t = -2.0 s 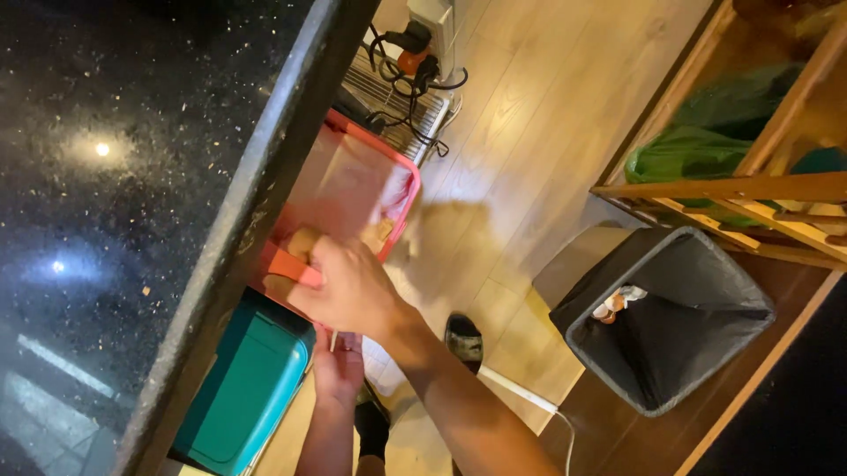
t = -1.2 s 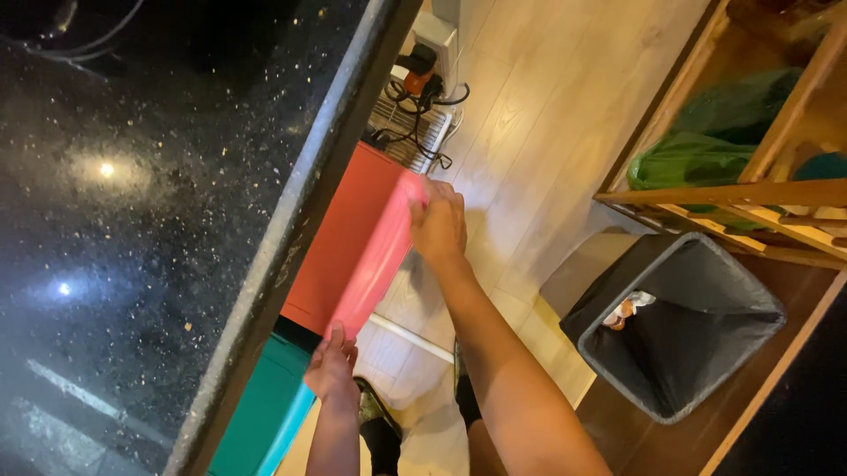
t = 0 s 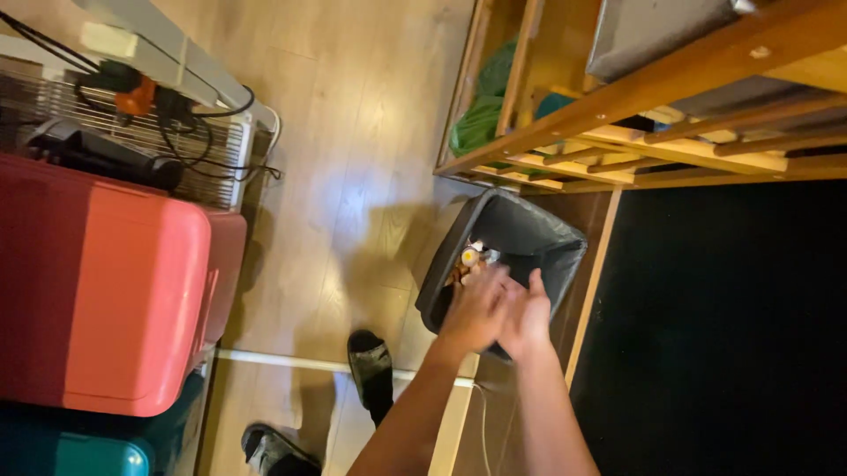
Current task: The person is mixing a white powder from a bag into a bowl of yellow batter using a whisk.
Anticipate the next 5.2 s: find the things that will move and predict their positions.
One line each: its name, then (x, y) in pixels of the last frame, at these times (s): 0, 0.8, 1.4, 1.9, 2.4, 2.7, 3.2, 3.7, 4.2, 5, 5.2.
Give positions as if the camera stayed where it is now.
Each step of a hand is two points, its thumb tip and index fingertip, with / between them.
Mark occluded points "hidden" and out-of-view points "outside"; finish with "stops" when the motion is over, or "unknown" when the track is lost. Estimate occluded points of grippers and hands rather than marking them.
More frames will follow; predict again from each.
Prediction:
left hand: (511, 293)/(505, 267) (365, 402)/(373, 392) outside outside outside outside outside outside outside outside outside
right hand: (537, 272)/(488, 267) (482, 332)/(492, 307) outside outside outside outside outside outside outside outside outside

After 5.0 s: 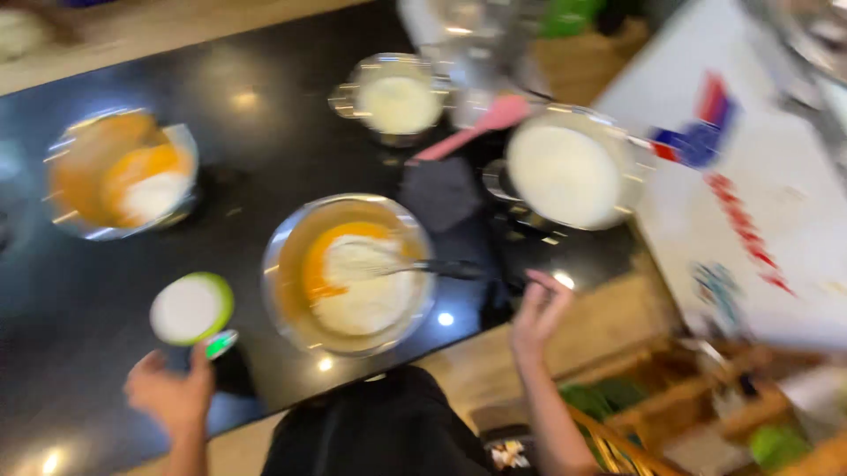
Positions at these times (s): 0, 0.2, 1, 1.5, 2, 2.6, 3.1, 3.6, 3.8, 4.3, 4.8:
large steel mixing bowl: (348, 274) (348, 274) (348, 274) (348, 274) (348, 274) (348, 274) (348, 274) (343, 280) (332, 286) (329, 303) (315, 303)
black-handled wire whisk: (413, 266) (416, 267) (413, 277) (381, 265) (366, 265) (366, 283) (395, 290) (370, 253) (356, 291) (393, 257) (361, 296)
green and white kitchen scale: (193, 313) (193, 313) (193, 330) (191, 330) (193, 327) (234, 260) (275, 111) (283, 117) stops
left hand: (203, 348)/(159, 359) (217, 358)/(158, 361) (238, 353)/(165, 346) (236, 353)/(163, 347) (237, 352)/(163, 345) (267, 282)/(196, 241) (304, 138)/(259, 125) (269, 287)/(289, 294) (258, 302)/(280, 306) (261, 330)/(284, 324) (253, 335)/(277, 327)
right hand: (535, 283)/(539, 279) (513, 280)/(513, 279) (489, 261)/(486, 261) (400, 240)/(406, 245) (381, 243)/(384, 250) (372, 274)/(376, 298) (425, 276)/(428, 299) (385, 229)/(394, 256) (363, 281)/(384, 302) (393, 230)/(413, 259) (366, 279)/(383, 301)

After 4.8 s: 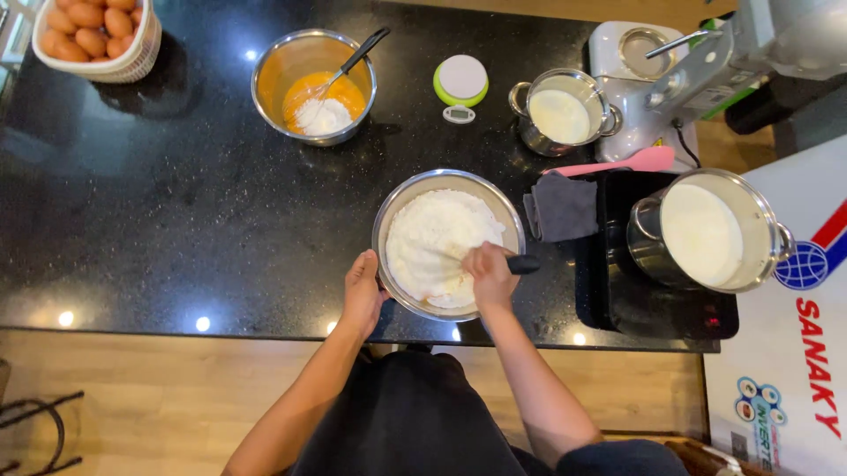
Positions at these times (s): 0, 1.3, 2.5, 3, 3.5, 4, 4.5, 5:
large steel mixing bowl: (447, 245) (450, 259) (451, 254) (451, 251) (454, 253) (455, 254) (456, 261) (456, 262)
black-handled wire whisk: (470, 260) (522, 253) (507, 220) (441, 253) (521, 243) (476, 266) (514, 224) (428, 262)
right hand: (487, 247)/(492, 271) (534, 227)/(544, 253) (506, 194)/(518, 221) (435, 248)/(444, 261) (526, 227)/(536, 250) (491, 250)/(502, 273) (515, 201)/(527, 226) (410, 267)/(420, 273)

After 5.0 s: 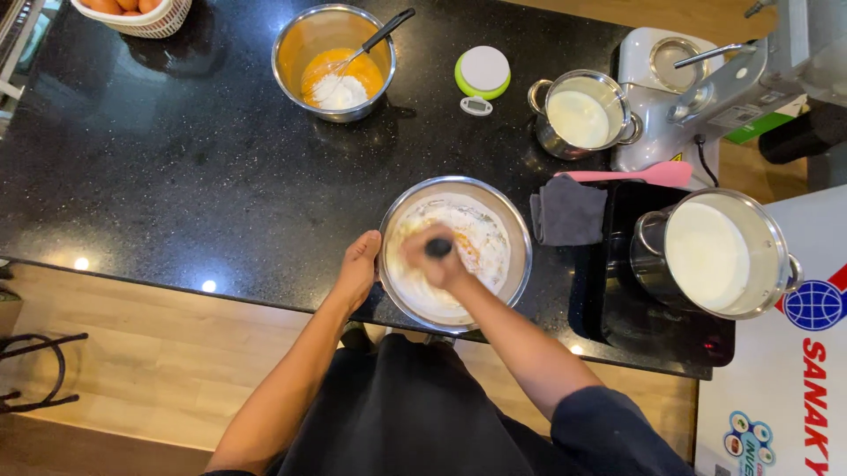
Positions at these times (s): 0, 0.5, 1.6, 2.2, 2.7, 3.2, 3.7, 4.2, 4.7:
large steel mixing bowl: (455, 254) (453, 248) (454, 248) (458, 261) (451, 237) (452, 241) (456, 252) (459, 249) (456, 255)
black-handled wire whisk: (426, 251) (522, 240) (499, 192) (491, 289) (482, 237) (520, 218) (523, 251) (466, 241) (530, 250)
right hand: (407, 254)/(417, 261) (523, 229)/(527, 247) (496, 161)/(510, 189) (491, 282)/(494, 291) (497, 221)/(500, 245) (528, 190)/(534, 220) (537, 222)/(551, 244) (478, 224)/(487, 243) (539, 232)/(546, 253)

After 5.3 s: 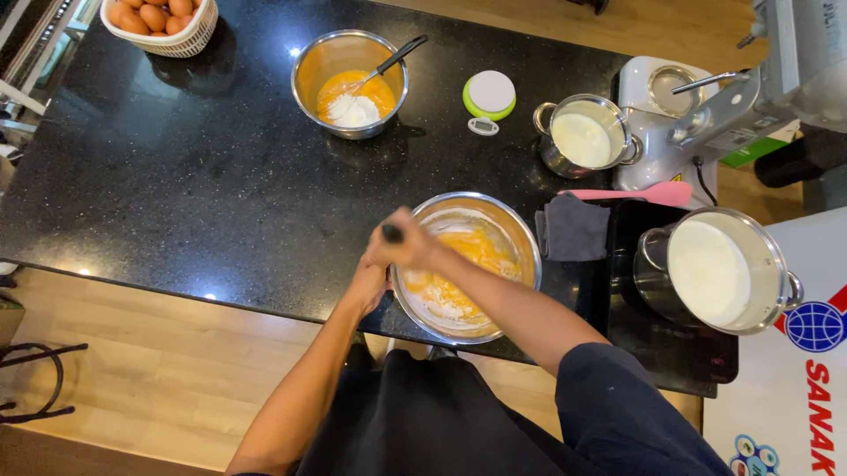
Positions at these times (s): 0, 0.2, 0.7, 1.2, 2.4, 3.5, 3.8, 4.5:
large steel mixing bowl: (464, 267) (457, 272) (457, 261) (460, 261) (466, 248) (468, 257) (468, 262) (455, 257)
black-handled wire whisk: (402, 246) (412, 315) (514, 237) (523, 262) (524, 210) (523, 235) (432, 226) (517, 253)
left hand: (391, 240)/(397, 226) (386, 238)/(397, 250) (385, 241)/(399, 253) (385, 244)/(397, 255) (393, 242)/(405, 257) (394, 247)/(405, 259) (393, 246)/(403, 256) (381, 246)/(391, 256)
right hand: (372, 250)/(382, 251) (391, 351)/(395, 346) (526, 215)/(530, 238) (531, 237)/(541, 250) (530, 187)/(537, 211) (525, 193)/(531, 205) (410, 218)/(411, 223) (528, 217)/(528, 229)

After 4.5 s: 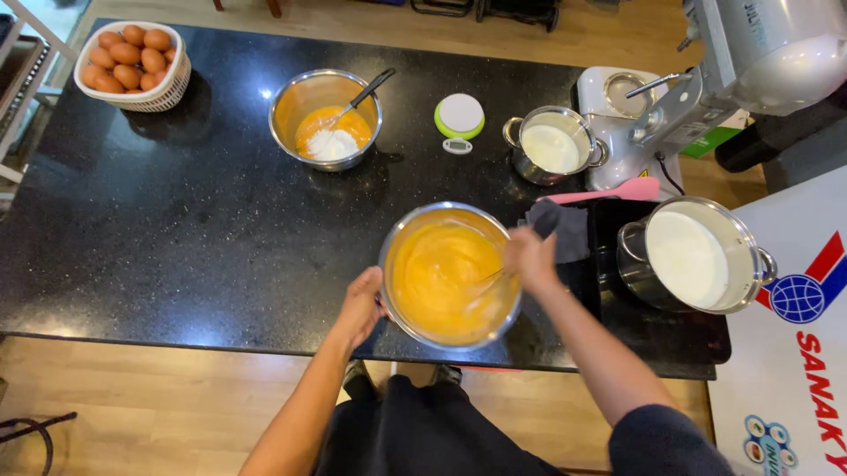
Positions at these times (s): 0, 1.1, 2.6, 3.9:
large steel mixing bowl: (451, 275) (455, 283) (458, 279) (461, 289)
black-handled wire whisk: (510, 264) (490, 269) (468, 276) (498, 286)
left hand: (379, 271)/(389, 280) (377, 265)/(383, 277) (384, 265)/(391, 277) (398, 249)/(398, 263)
right hand: (516, 229)/(518, 240) (507, 224)/(514, 243) (469, 252)/(476, 273) (507, 249)/(510, 272)

